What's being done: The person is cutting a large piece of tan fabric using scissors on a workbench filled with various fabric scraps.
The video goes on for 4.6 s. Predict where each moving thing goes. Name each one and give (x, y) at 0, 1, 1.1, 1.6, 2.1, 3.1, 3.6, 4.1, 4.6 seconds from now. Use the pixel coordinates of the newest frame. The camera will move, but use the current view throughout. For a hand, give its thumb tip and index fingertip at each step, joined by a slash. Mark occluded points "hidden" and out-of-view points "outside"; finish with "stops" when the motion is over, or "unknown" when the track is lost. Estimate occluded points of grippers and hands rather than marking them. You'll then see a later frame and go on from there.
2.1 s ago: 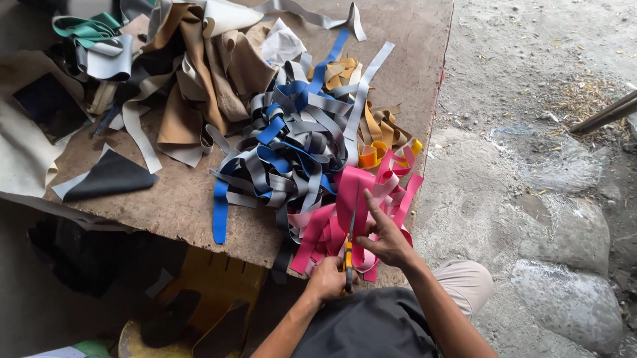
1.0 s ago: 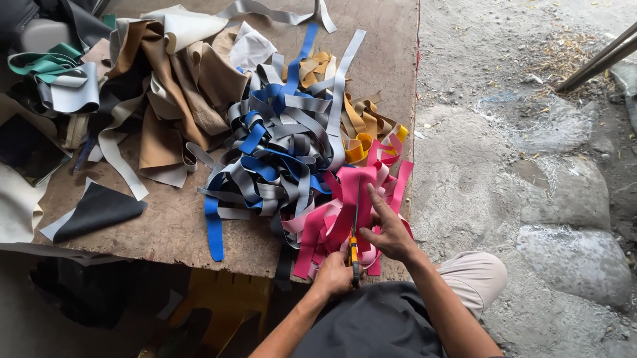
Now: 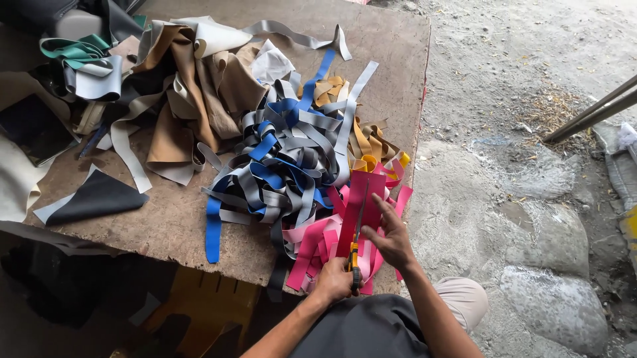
orange-handled scissors: (353, 251) (358, 252) (359, 251) (293, 239) (289, 283) (276, 329) (198, 287) (135, 217) (134, 211)
pink fabric piece: (363, 204) (360, 216) (362, 213) (354, 218) (354, 218) hidden hidden hidden hidden
bunch of pink strips: (326, 242) (326, 242) (326, 242) (326, 242) (353, 235) (362, 234) (352, 232) (351, 223) (330, 207)
left hand: (357, 278)/(361, 279) (359, 282)/(361, 283) (358, 281)/(363, 284) (301, 254)/(296, 256) (302, 296)/(295, 303) (303, 338)/(310, 339) (224, 292)/(228, 302) (148, 234)/(134, 240) (139, 219)/(118, 223)
right hand: (363, 228)/(375, 194) (368, 245)/(380, 200) (369, 244)/(382, 198) (356, 251)/(377, 217) (356, 260)/(377, 226) (358, 254)/(378, 224) (360, 253)/(380, 227) (356, 233)/(356, 231) (275, 128)/(288, 116)

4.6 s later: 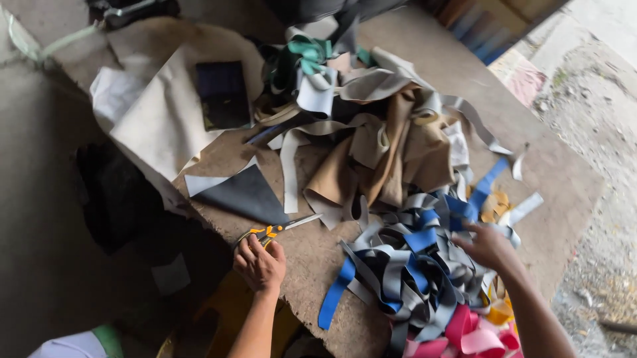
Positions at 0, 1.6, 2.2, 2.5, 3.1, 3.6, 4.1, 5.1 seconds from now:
bunch of green strips: (302, 58) outside (524, 218) stops
long green strips: hidden (341, 82) (341, 82) (341, 82) (389, 76) (580, 277) outside outside
left hand: (271, 242)/(252, 236) (270, 240)/(253, 234) (272, 240)/(254, 235) (269, 241)/(250, 236) (270, 244)/(251, 238) (271, 243)/(252, 238) (457, 334)/(446, 309) outside
right hand: (453, 237)/(463, 226) outside (558, 147)/(578, 150) (392, 67)/(400, 54) (429, 76)/(426, 77) outside outside outside

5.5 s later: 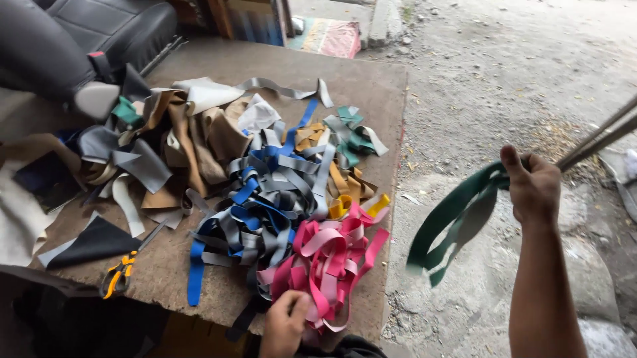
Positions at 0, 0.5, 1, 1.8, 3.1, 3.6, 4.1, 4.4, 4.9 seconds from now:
long green strips: (458, 214) (365, 92) (243, 123) hidden hidden hidden hidden hidden hidden
looped green strip: (126, 111) (126, 111) (126, 111) (147, 89) (397, 120) (394, 99) (364, 127) stops
cream fabric piece: (174, 151) (174, 151) (174, 151) (174, 151) (174, 151) (174, 151) (174, 151) (174, 151) (154, 138)
left hand: (305, 298)/(309, 301) (181, 292)/(188, 295) (128, 230)/(132, 236) (126, 230)/(130, 237) (142, 233)/(144, 239) (139, 233)/(141, 238) (135, 230)/(138, 236) (127, 228)/(132, 235) (126, 228)/(130, 236)
right hand: (505, 149)/(513, 171) (390, 46)/(402, 45) (195, 94)/(198, 84) (150, 89)/(146, 84) (356, 62)/(365, 75) (333, 73)/(347, 50) (280, 100)/(293, 95) (191, 130)/(206, 125) (191, 129)/(194, 126)

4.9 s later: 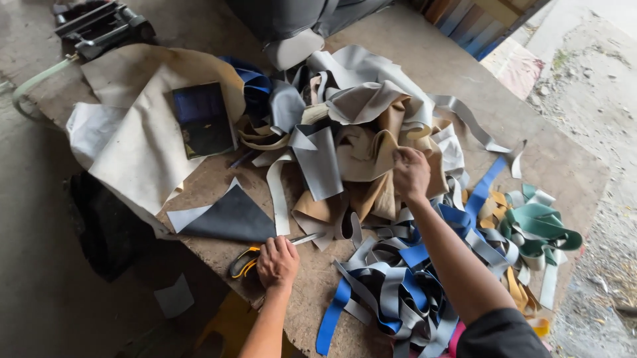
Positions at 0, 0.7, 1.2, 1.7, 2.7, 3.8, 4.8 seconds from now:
large tan fabric: (360, 194) (360, 194) (370, 187) (393, 124) outside outside hidden
cream fabric piece: (365, 154) (419, 179) (262, 220) stops
bundle of cream strips: (261, 136) (261, 136) (261, 136) (261, 136) (261, 136) (351, 222) (320, 162)
left hand: (283, 238)/(283, 247) (284, 241)/(285, 248) (282, 240)/(282, 248) (284, 241)/(283, 249) (298, 245)/(289, 251) (369, 271)/(362, 244) (336, 175)/(330, 160)
right hand: (395, 152)/(396, 147) (414, 189)/(427, 163) (358, 201)/(367, 201) (485, 41)/(470, 58) outside outside unknown

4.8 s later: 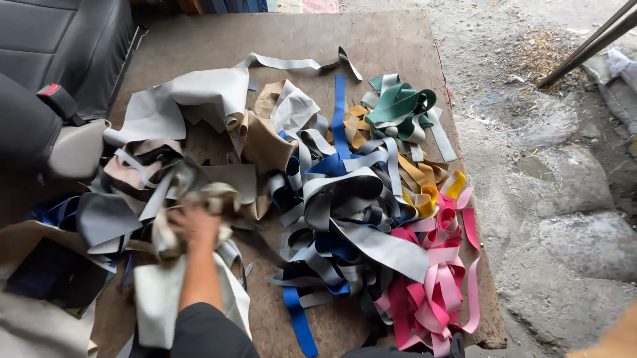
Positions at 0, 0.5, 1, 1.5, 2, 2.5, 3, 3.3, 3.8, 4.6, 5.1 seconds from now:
large tan fabric: hidden hidden (518, 183) (400, 212) (411, 216) (454, 237) (449, 233) (433, 244) (439, 217) (334, 231) (336, 233)
bundle of cream strips: (197, 212) (199, 179) (107, 214) (139, 232) stops
beige fabric scrap: (264, 142) (259, 146) (165, 166) (218, 212) stops
left hand: (214, 214)/(200, 206) (264, 198)/(263, 153) (148, 197)/(140, 188) (329, 308)/(326, 302) (360, 308)/(350, 290) (414, 307)/(401, 289) (403, 273)/(406, 261) (372, 304)/(392, 289) (315, 218)/(295, 206) (395, 298)/(395, 291) (422, 304)/(427, 304)

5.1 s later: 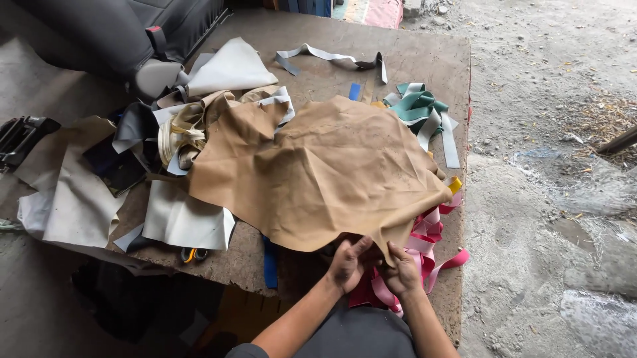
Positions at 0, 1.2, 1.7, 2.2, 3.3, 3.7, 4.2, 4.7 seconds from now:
large tan fabric: (323, 171) (347, 189) (349, 185) (342, 182) (339, 189) (359, 197) (363, 201) (365, 202)
left hand: (373, 237)/(379, 242) (428, 303)/(431, 317) (427, 300)/(433, 308) (408, 281)/(415, 299) (451, 310)/(429, 334) (437, 305)/(424, 322) (388, 271)/(408, 288) (386, 266)/(404, 292)
right hand: (391, 242)/(386, 244) (463, 272)/(445, 266) (436, 258)/(444, 264) (438, 231)/(424, 236) (449, 206)/(446, 209) (450, 223)/(445, 237) (464, 280)/(460, 279) (488, 280)/(481, 279)

